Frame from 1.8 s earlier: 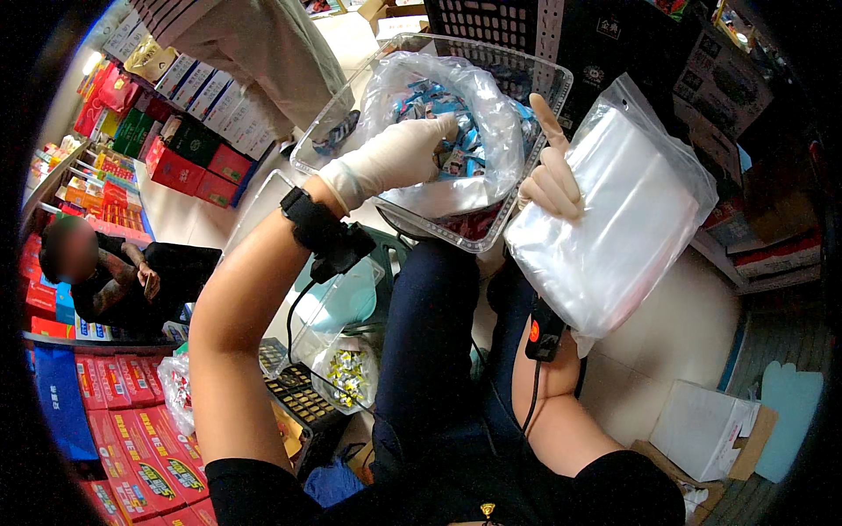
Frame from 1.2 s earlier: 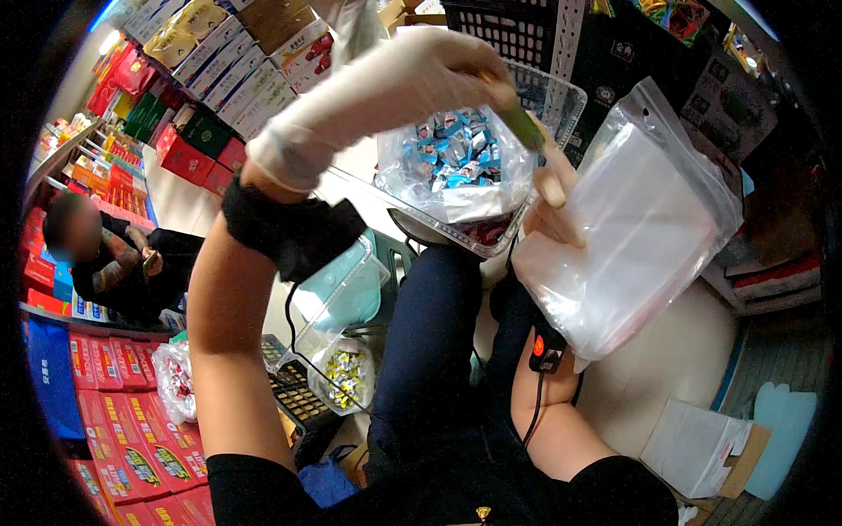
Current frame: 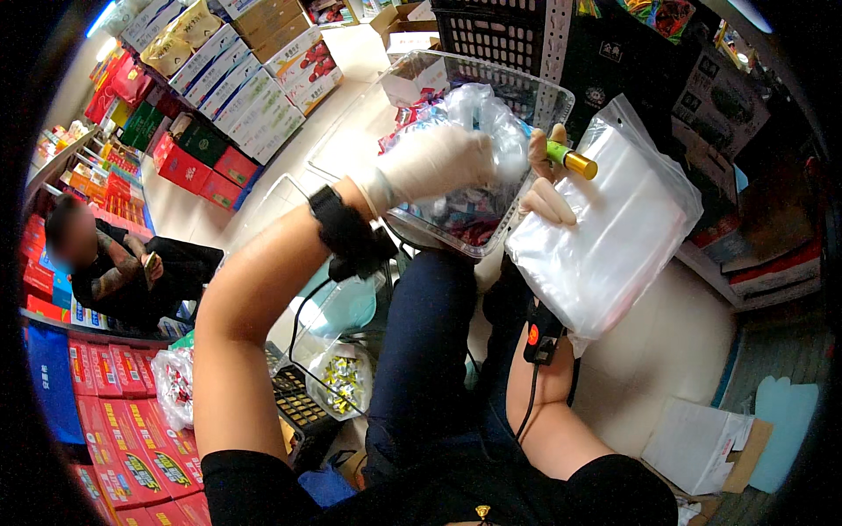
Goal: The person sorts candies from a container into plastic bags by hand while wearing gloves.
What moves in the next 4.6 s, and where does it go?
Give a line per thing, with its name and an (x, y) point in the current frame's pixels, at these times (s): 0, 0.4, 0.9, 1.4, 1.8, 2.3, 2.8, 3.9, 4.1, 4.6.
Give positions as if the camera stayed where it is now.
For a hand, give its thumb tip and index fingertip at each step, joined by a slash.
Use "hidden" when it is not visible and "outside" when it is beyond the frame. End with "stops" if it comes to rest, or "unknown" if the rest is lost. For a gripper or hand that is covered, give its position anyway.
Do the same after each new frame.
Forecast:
plastic bag of blue candies: (460, 142) (434, 117) (201, 162) (246, 254) (254, 264) (252, 254) (287, 283) (305, 283) (309, 284) (238, 334)
small green bottle with gold cap: (570, 159) (567, 159) (612, 166) (585, 163) hidden hidden hidden (563, 176) (512, 200) (323, 298)
pack of clear zip bags: (608, 224) (607, 223) (621, 239) (605, 228) hidden hidden hidden (596, 244) (556, 259) (418, 283)
left hand: (469, 179)/(483, 153) (382, 59)/(386, 47) (133, 91)/(140, 59) (184, 236)/(189, 227) (210, 239)/(211, 234) (200, 234)/(204, 228) (248, 257)/(249, 255) (315, 310)/(310, 301) (329, 317)/(310, 310) (310, 326)/(294, 297)
right hand: (607, 155)/(580, 112) (602, 152)/(572, 110) (604, 179)/(569, 134) (602, 180)/(565, 132) unknown

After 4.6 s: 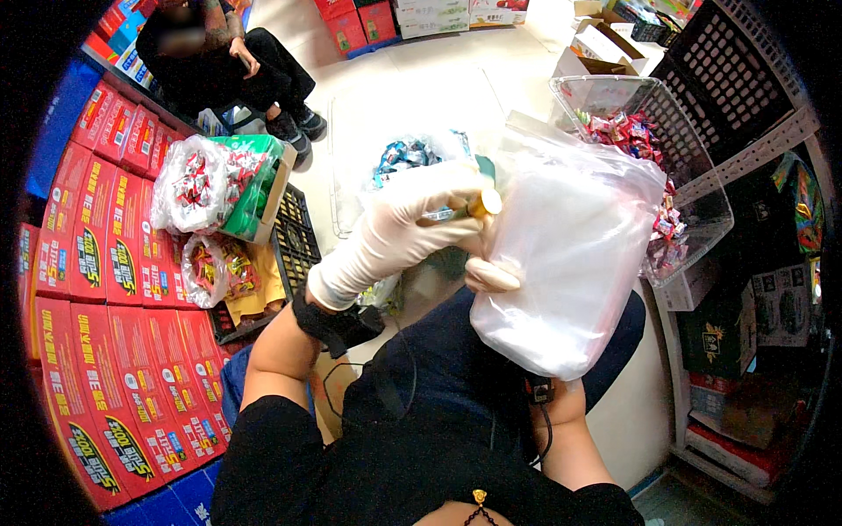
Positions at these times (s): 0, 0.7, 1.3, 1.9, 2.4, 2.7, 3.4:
small green bottle with gold cap: (482, 205) (403, 166) (403, 166) (403, 166) hidden hidden hidden
pack of clear zip bags: (566, 256) (571, 265) (470, 219) (446, 265) (430, 232) (439, 217) (473, 199)
left hand: (475, 226)/(487, 188) (369, 166)/(361, 144) (485, 318)/(481, 227) (393, 263)/(383, 222) (388, 241)/(396, 215) (426, 235)/(435, 208) (436, 181)/(439, 128)
right hand: (532, 231)/(491, 218) (544, 221)/(484, 218) (536, 191)/(524, 179) (529, 254)/(543, 207) (521, 250)/(541, 236) (536, 224)/(552, 201) (494, 225)/(505, 191)

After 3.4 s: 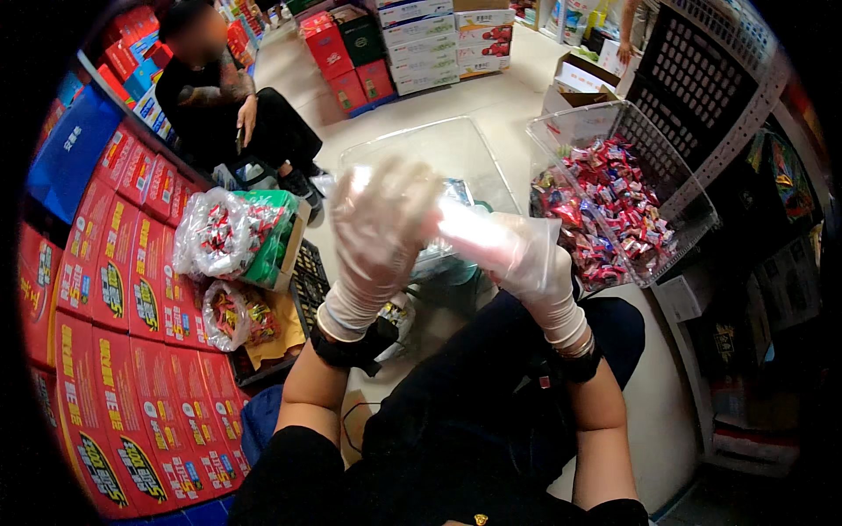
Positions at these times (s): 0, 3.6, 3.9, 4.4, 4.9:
pack of clear zip bags: (467, 234) (426, 202) stops
clear plastic bag: hidden hidden (741, 80) (635, 128) (625, 148)
clear plastic bag: hidden hidden (742, 35) (672, 104) (672, 118)
left hand: (434, 220)/(431, 175) (770, 360)/(770, 326) (734, 102)/(714, 84) (617, 126)/(594, 89) (590, 106)/(576, 92)

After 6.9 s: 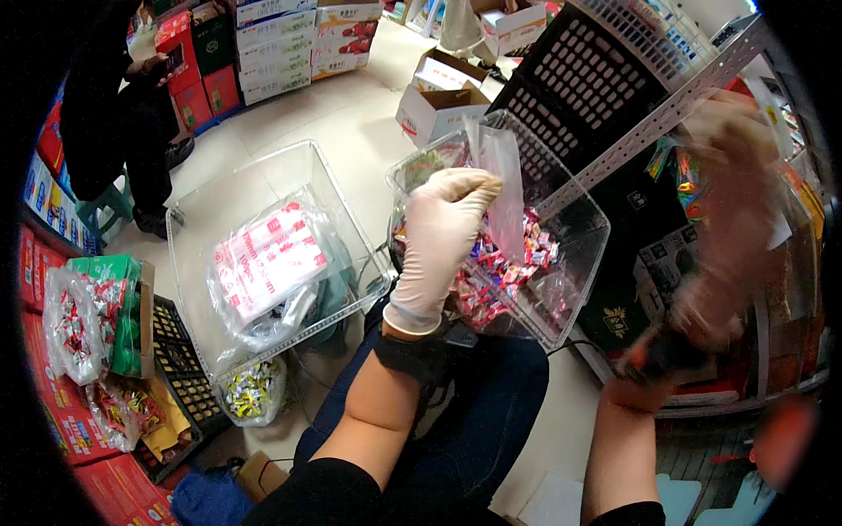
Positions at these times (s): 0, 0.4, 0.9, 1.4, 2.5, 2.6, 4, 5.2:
clear plastic bag: (497, 184) (456, 166) (439, 162) (488, 163) (477, 149) (478, 151) (468, 158) (483, 151)
left hand: (495, 184)/(493, 182) (439, 170)/(432, 166) (439, 162)/(406, 155) (459, 179)/(445, 184) (455, 163)/(459, 154) (443, 158)/(454, 152) (433, 187)/(430, 172) (446, 171)/(428, 149)
right hand: (694, 153)/(668, 134) (443, 168)/(448, 150) (446, 187)/(447, 182) (528, 120)/(524, 124) (515, 128)/(501, 117) (514, 129)/(500, 121) (488, 158)/(479, 129) (514, 135)/(512, 117)

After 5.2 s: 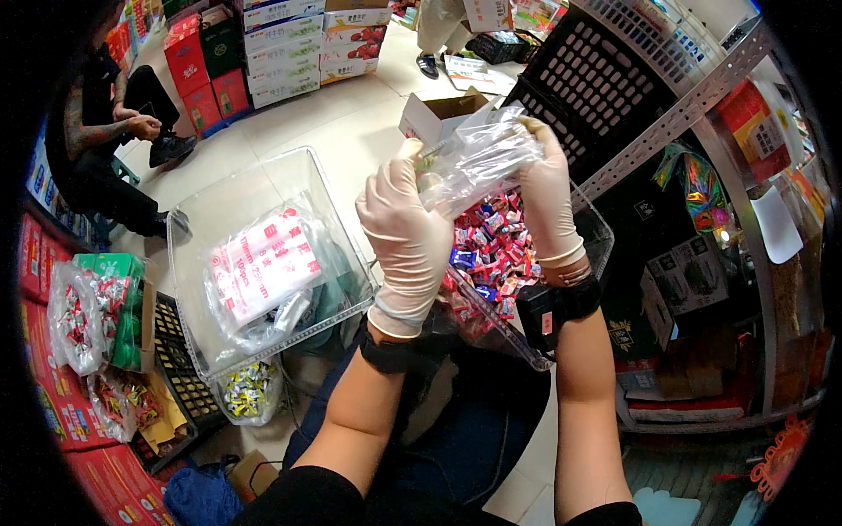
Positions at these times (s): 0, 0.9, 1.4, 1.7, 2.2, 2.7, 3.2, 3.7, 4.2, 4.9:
clear plastic bag: (476, 158) (464, 161) (458, 174) (460, 174) (466, 179) (459, 175) (468, 182) (462, 182) (463, 192) (477, 154)
left hand: (437, 179)/(417, 156) (441, 188)/(416, 185) (409, 170)/(395, 186) (422, 181)/(395, 170) (442, 184)/(416, 157) (434, 182)/(407, 148) (433, 195)/(428, 172) (450, 182)/(415, 151) (428, 185)/(421, 170) (486, 197)/(407, 130)
right hand: (511, 141)/(509, 122) (483, 144)/(492, 135) (507, 158)/(508, 141) (482, 157)/(474, 135) (466, 165)/(467, 147) (498, 167)/(486, 132) (498, 158)/(493, 134) (480, 166)/(472, 134) (461, 178)/(481, 116) (496, 140)/(484, 138)

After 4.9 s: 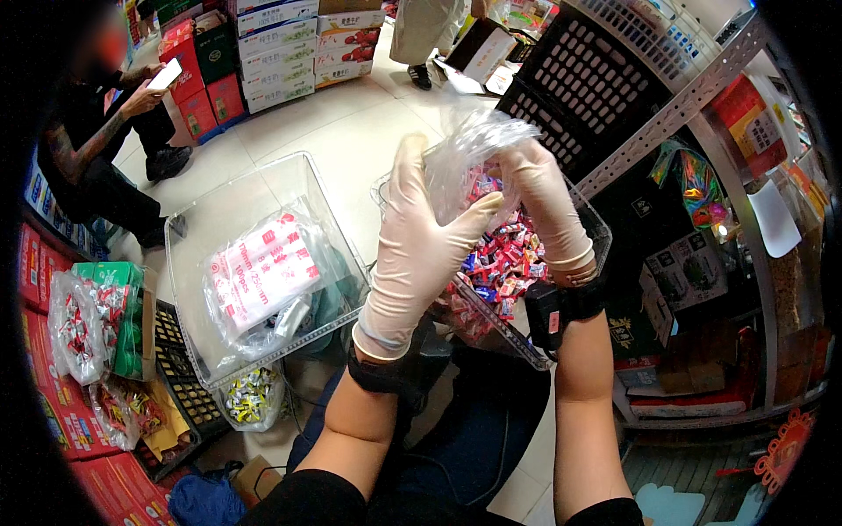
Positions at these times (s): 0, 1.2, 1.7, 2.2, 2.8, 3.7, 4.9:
clear plastic bag: (476, 158) (468, 200) (468, 189) (457, 177) (383, 167) stops
left hand: (486, 200)/(407, 135) (429, 202)/(418, 160) (495, 201)/(393, 126) (421, 164)/(429, 141) (348, 170)/(348, 146) (356, 175)/(360, 154) (357, 168)/(367, 146)
right hand: (495, 143)/(483, 141) (485, 178)/(472, 142) (490, 168)/(471, 115) (553, 122)/(516, 92) (483, 202)/(475, 177) (478, 191)/(487, 180) (480, 177)/(483, 178)

